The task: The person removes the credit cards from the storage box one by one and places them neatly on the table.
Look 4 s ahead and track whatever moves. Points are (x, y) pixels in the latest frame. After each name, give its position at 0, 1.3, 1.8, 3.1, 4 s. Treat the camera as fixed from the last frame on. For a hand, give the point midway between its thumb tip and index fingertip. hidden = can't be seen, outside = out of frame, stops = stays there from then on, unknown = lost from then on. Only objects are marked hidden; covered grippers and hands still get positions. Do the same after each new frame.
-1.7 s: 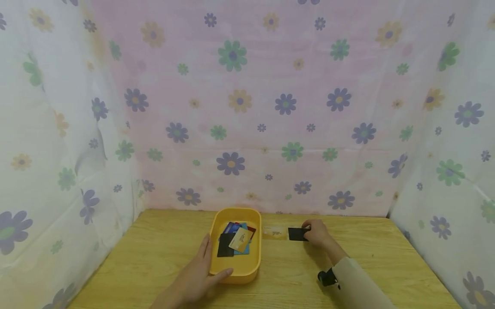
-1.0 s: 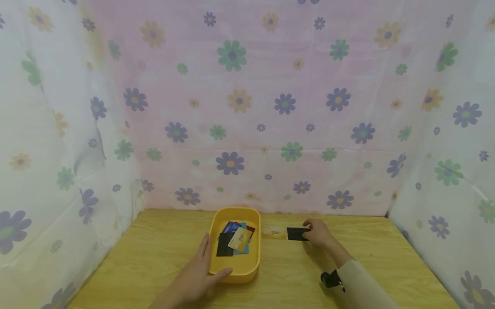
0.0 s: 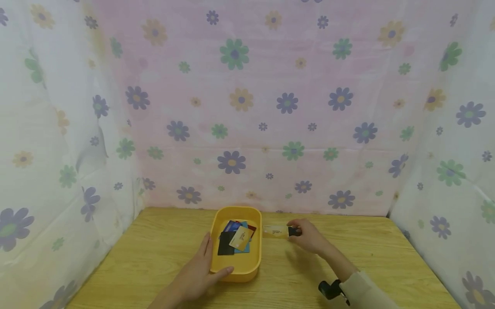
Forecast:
gold credit card: (241, 238) (241, 238) (240, 237) (232, 239) (231, 242)
right hand: (282, 233) (244, 236) (233, 235) (229, 244) (226, 244)

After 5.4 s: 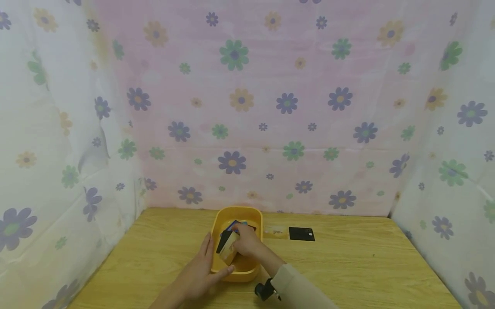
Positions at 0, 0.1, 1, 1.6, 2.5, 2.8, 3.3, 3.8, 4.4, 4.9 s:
gold credit card: (230, 247) (230, 247) (234, 241) (243, 236) (259, 231) (265, 232) (274, 232) (289, 231) (310, 231) (324, 230)
right hand: (228, 238) (227, 238) (235, 235) (245, 230) (261, 227) (267, 230) (274, 232) (290, 232) (311, 232) (325, 231)

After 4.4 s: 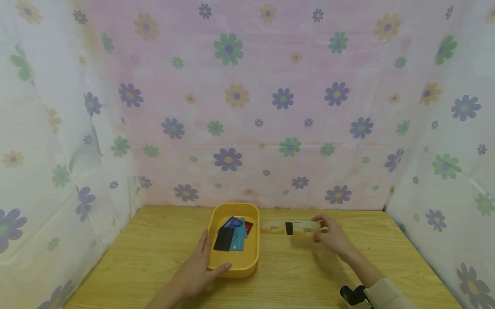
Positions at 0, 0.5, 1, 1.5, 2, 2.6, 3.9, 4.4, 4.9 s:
gold credit card: (307, 227) (320, 226) (324, 225) (324, 226) (324, 227) stops
right hand: (307, 228) (321, 226) (326, 225) (324, 224) (323, 225) stops

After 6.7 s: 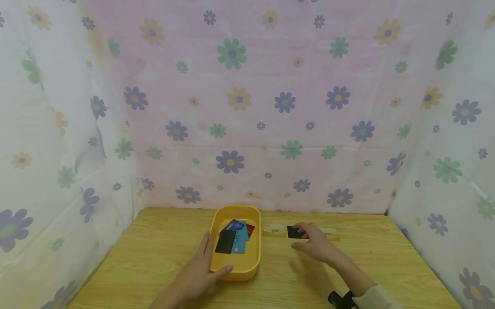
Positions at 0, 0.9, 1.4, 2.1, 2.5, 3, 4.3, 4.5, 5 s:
right hand: (287, 236) (256, 236) (239, 239) (227, 237) (224, 235) (220, 239) (223, 242) (224, 241) (224, 237)

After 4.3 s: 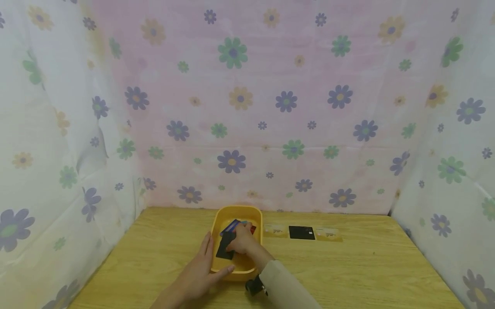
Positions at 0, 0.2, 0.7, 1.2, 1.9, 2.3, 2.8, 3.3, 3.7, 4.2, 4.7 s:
black credit card: (226, 245) (226, 245) (226, 243) (226, 244) (236, 240) (242, 239) (252, 236) (266, 234) (272, 234) (281, 235) (279, 245)
right hand: (225, 242) (225, 241) (226, 237) (225, 237) (234, 230) (241, 229) (254, 226) (267, 227) (273, 231) (284, 231) (281, 240)

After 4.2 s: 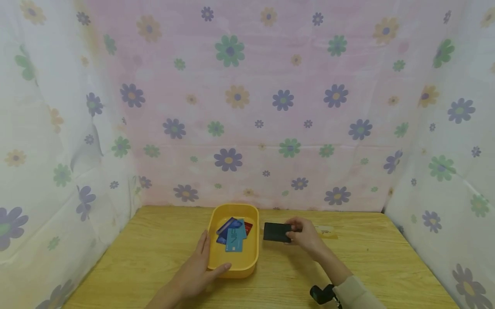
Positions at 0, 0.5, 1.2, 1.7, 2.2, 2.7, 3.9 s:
black credit card: (278, 233) (275, 242) (272, 243) (272, 244) (272, 244) (272, 244) (277, 241)
right hand: (281, 229) (277, 237) (272, 240) (271, 242) (271, 242) (271, 242) (267, 237)

